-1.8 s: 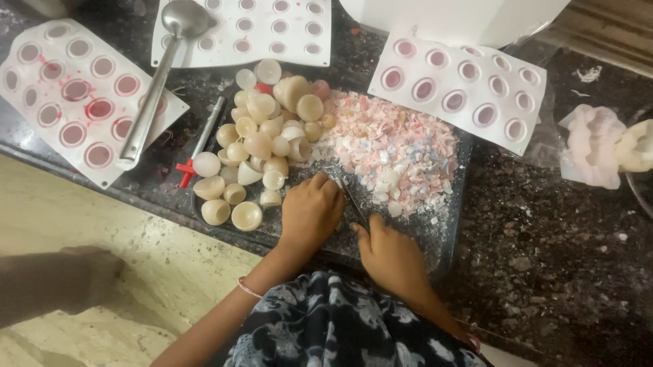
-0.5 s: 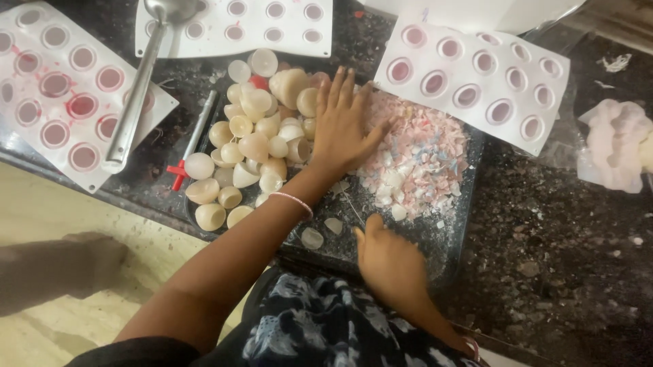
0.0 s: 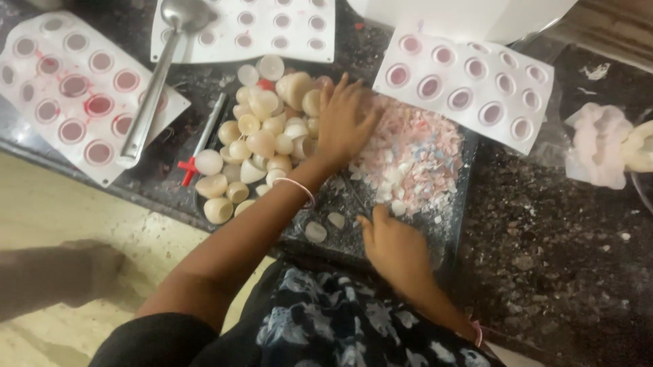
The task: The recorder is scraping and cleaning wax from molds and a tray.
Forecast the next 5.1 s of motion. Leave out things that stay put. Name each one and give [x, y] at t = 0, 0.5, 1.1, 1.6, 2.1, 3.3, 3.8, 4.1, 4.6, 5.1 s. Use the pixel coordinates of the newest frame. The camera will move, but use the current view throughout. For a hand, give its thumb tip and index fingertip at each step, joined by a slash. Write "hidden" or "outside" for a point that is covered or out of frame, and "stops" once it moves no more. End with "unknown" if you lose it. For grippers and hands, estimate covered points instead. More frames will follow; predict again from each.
small black-handled knife: [360, 202] [368, 211] [352, 219] [353, 212] [352, 211] stops
small white wax fragment: [336, 219] [335, 211] [334, 202] [333, 194] stops
left hand: [381, 107]/[367, 94] [327, 220]/[333, 212] [330, 183]/[330, 169] [355, 124]/[342, 96] [362, 125]/[343, 98] [361, 125]/[343, 96] [356, 132]/[339, 103] [358, 127]/[343, 105] [360, 127]/[341, 104] [376, 147]/[349, 102]
right hand: [361, 218]/[379, 223] [370, 229]/[384, 243] [351, 235]/[368, 240] [355, 234]/[376, 239] [357, 233]/[377, 233] stops

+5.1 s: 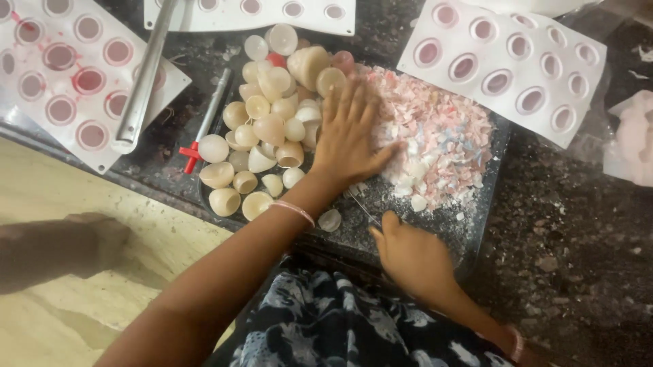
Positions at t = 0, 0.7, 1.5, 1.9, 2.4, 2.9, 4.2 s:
small black-handled knife: [366, 211] [379, 209] [415, 186] [384, 200] [366, 219] [357, 218] [364, 219]
white wax shell half: [330, 220] [330, 220] [345, 210] [332, 197] [339, 190] [341, 191] [347, 190]
left hand: [402, 143]/[373, 90] [372, 135]/[377, 105] [344, 220]/[341, 209] [327, 215]/[315, 208] [328, 208]/[326, 194] [336, 206]/[328, 205] [406, 132]/[377, 79]
right hand: [374, 232]/[393, 233] [375, 235]/[398, 233] [408, 210]/[418, 227] [374, 228]/[394, 248] [354, 243]/[377, 260] [351, 240]/[372, 248] [360, 238]/[379, 244]

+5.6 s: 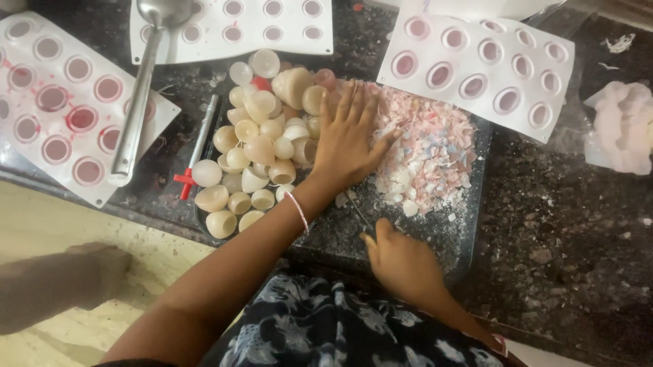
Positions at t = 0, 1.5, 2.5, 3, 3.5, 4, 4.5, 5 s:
small black-handled knife: [360, 215] [373, 207] [360, 211] [362, 215] [360, 211] [361, 212] [366, 204] [355, 211]
left hand: [397, 133]/[373, 88] [335, 210]/[325, 200] [341, 207]/[333, 196] [340, 184]/[336, 171] [382, 117]/[365, 80] [386, 124]/[363, 89] [368, 126]/[363, 102] [337, 212]/[329, 208]
right hand: [367, 240]/[385, 240] [370, 226]/[386, 236] [361, 231]/[382, 238] [360, 232]/[381, 235] [361, 231]/[381, 234] [363, 230]/[382, 231] [362, 221]/[381, 228] [364, 237]/[381, 239]

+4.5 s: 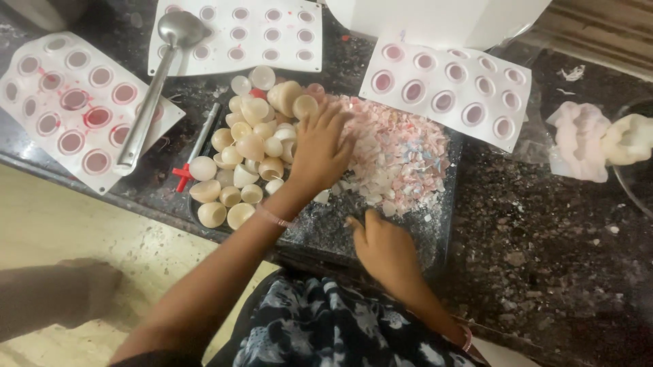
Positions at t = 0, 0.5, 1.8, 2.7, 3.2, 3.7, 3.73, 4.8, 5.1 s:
small black-handled knife: [354, 205] [344, 212] [359, 212] [346, 222] [345, 221] [345, 225] [346, 225] [346, 219] [343, 218]
left hand: [354, 134]/[350, 115] [327, 208]/[319, 204] [330, 215]/[317, 214] [328, 214]/[319, 201] [331, 213]/[322, 202] [324, 185]/[323, 168] [329, 171]/[327, 154] [376, 138]/[349, 105] [375, 146]/[349, 107]
right hand: [350, 219]/[368, 228] [352, 235]/[368, 239] [355, 230]/[377, 240] [345, 240]/[366, 251] [344, 240]/[364, 257] [342, 240]/[362, 244] [342, 240]/[362, 245] [344, 235]/[364, 242] [348, 235]/[364, 239]

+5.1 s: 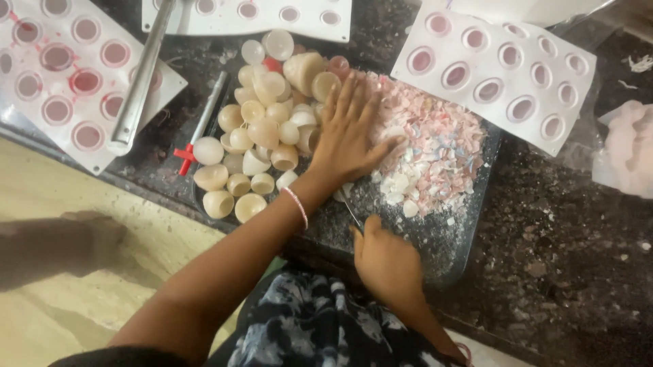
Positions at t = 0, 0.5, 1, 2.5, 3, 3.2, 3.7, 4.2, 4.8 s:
small black-handled knife: [352, 212] [348, 211] [362, 220] [419, 194] [404, 187] [385, 194] [375, 209] [387, 212] [376, 211]
white wax shell half: [343, 192] [343, 192] [358, 190] hidden hidden hidden hidden hidden hidden
left hand: [397, 137]/[371, 85] [388, 126]/[364, 85] [318, 162]/[323, 155] [233, 133]/[215, 140] [194, 133]/[194, 121] [201, 158]/[202, 146] [207, 171]/[222, 157] [208, 170]/[202, 145] [241, 60]/[247, 36]
right hand: [356, 231]/[374, 237] [351, 231]/[370, 237] [359, 242]/[380, 252] [405, 220]/[412, 231] [391, 217]/[401, 230] [372, 220]/[385, 230] [365, 236]/[382, 246] [375, 239]/[397, 242] [373, 234]/[390, 246]

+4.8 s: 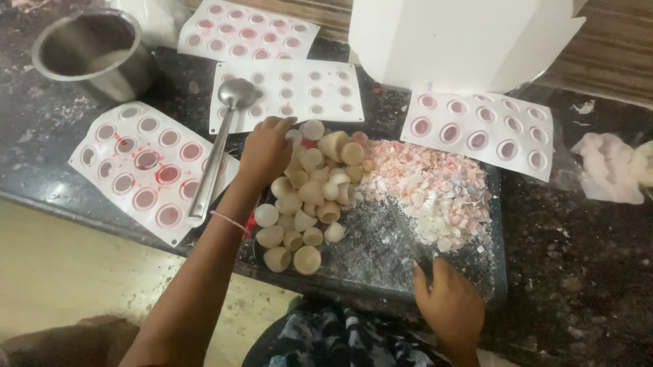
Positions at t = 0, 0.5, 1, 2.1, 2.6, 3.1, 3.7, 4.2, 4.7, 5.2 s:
small black-handled knife: [415, 247] [414, 238] [428, 234] [398, 246] [395, 246] [390, 243] [393, 247] stops
translucent white wax shell: [293, 137] [292, 135] [369, 199] [380, 231] stops
left hand: [289, 138]/[293, 121] [303, 140]/[286, 125] [373, 203]/[359, 191] [370, 189]/[366, 162] [403, 162]/[382, 139] [413, 172]/[386, 143] [415, 172]/[383, 143] [412, 172]/[382, 142] stops
right hand: [417, 267]/[435, 277] [422, 266]/[436, 266] [428, 265]/[436, 264] [407, 272]/[416, 255] [408, 273]/[419, 264] [407, 269]/[419, 265] [411, 270]/[423, 266] stops

